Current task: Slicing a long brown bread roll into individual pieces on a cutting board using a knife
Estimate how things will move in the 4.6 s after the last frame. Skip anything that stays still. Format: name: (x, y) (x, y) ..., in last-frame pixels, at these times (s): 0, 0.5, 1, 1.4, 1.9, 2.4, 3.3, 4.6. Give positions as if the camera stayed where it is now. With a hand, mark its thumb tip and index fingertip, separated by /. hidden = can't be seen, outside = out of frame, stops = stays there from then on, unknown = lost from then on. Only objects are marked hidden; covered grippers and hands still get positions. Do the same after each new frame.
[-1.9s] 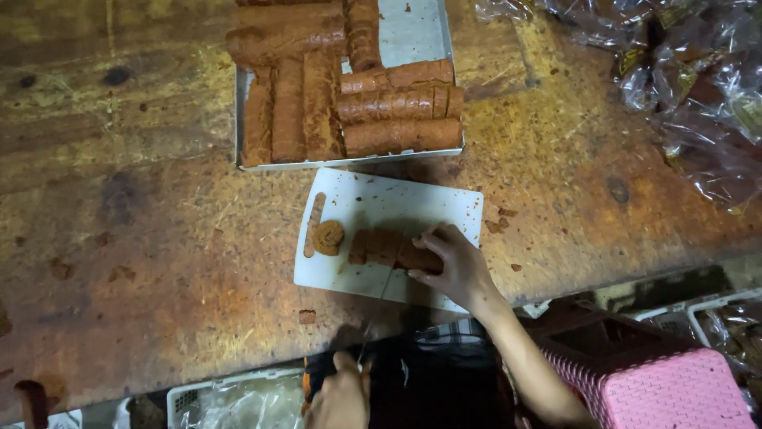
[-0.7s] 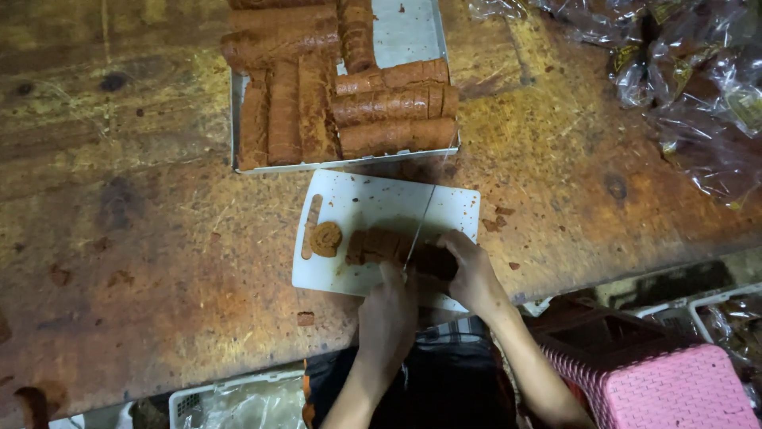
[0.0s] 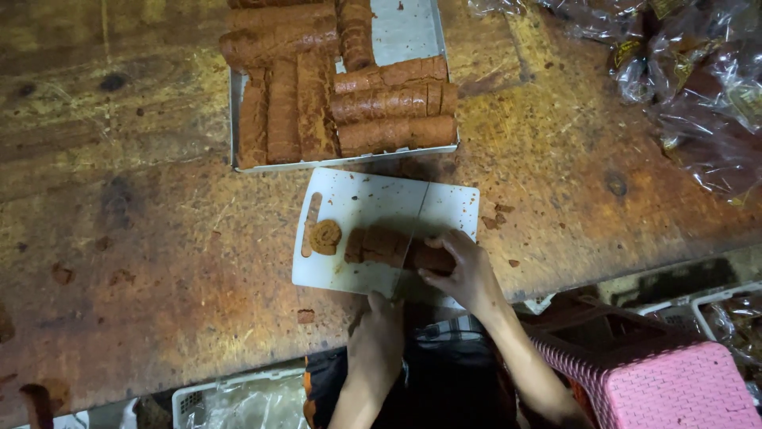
kitchen knife: (407, 248) (386, 314) (390, 298) (413, 234) (428, 224) (431, 228) (401, 306) (426, 245)
left hand: (403, 302)/(384, 310) (380, 351)/(363, 373) (378, 340)/(366, 359) (397, 291)/(389, 292) (417, 290)/(398, 289) (427, 282)/(407, 289) (383, 367)/(366, 389) (412, 306)/(404, 310)
right hand: (421, 270)/(428, 247) (421, 272)/(428, 247) (419, 271)/(423, 247) (421, 274)/(426, 245) (452, 275)/(445, 248) (446, 278)/(444, 252) (434, 273)/(443, 251) (434, 288)/(444, 252)

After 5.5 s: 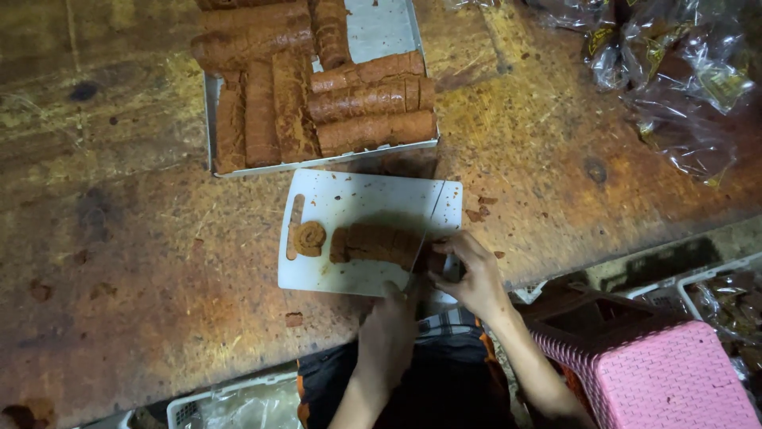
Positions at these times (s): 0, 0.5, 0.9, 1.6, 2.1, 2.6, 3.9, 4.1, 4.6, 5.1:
kitchen knife: (423, 242) (403, 299) (411, 276) (426, 236) (445, 224) (442, 231) (422, 280) (435, 245) (329, 241) (209, 237)
left hand: (409, 298)/(397, 299) (376, 354)/(373, 359) unknown
right hand: (434, 273)/(437, 252) (429, 275)/(431, 248) (431, 280)/(428, 251) (426, 276)/(431, 257) (438, 278)/(436, 256) (443, 279)/(440, 257) (439, 276)/(441, 256) (437, 269)/(444, 254) (445, 273)/(450, 249) (421, 271)/(418, 230)

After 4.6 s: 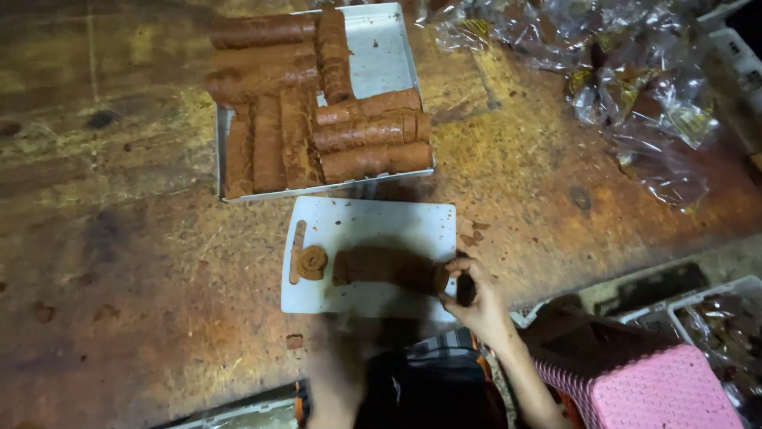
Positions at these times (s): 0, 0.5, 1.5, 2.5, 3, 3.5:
kitchen knife: (331, 263) (216, 259) (224, 266) stops
long brown bread roll: (391, 268) (391, 268) (387, 133) (367, 43) (367, 43) (398, 68)
metal tray of bread rolls: (320, 100) (320, 100) (320, 100) (320, 100) (333, 108) (365, 145)
left hand: (352, 338)/(334, 321) (281, 310)/(239, 285) (367, 89)/(344, 70) (250, 99)/(243, 106) (230, 173)/(233, 180) (274, 168)/(300, 171)
right hand: (444, 294)/(449, 271) (421, 292)/(418, 253) (381, 196)/(412, 137) (356, 212)/(364, 187) (342, 193)/(357, 194) (406, 200)/(413, 203)

